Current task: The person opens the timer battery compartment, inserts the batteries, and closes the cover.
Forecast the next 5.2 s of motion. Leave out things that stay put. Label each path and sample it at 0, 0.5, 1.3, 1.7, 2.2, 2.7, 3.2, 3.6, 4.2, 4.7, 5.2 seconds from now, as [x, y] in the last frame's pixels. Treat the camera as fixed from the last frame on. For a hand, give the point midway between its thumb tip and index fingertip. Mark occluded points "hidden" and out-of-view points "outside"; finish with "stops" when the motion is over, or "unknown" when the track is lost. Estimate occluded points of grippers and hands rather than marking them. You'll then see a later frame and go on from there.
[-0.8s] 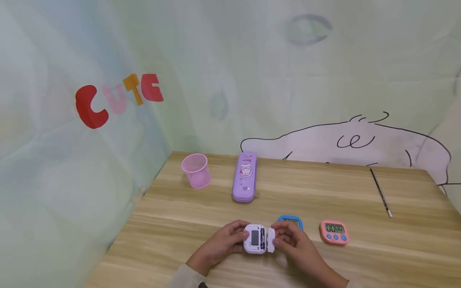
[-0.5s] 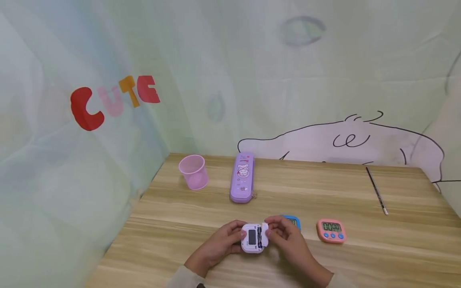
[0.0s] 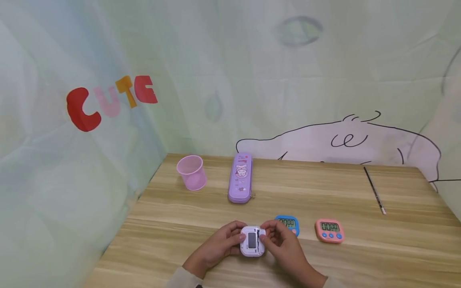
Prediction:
white digital timer: [252, 241] [252, 241] [251, 236] [251, 238] [251, 239] [251, 236] [250, 233] [250, 233] [252, 228] stops
left hand: [239, 231] [240, 231] [238, 227] [238, 229] [237, 231] [238, 228] [238, 223] [238, 222] [238, 221] [240, 224] [241, 224]
right hand: [251, 230] [251, 232] [254, 229] [253, 230] [252, 230] [252, 230] [248, 233] [248, 232] [248, 230] [251, 230] [257, 221]

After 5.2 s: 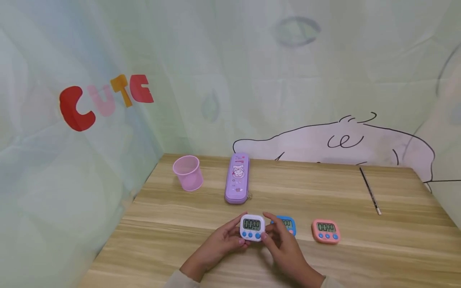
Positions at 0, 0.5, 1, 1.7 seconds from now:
white digital timer: [252, 228] [250, 227] [245, 223] [234, 222]
left hand: [237, 225] [236, 226] [231, 221] [221, 220]
right hand: [254, 222] [248, 228] [243, 224] [233, 220]

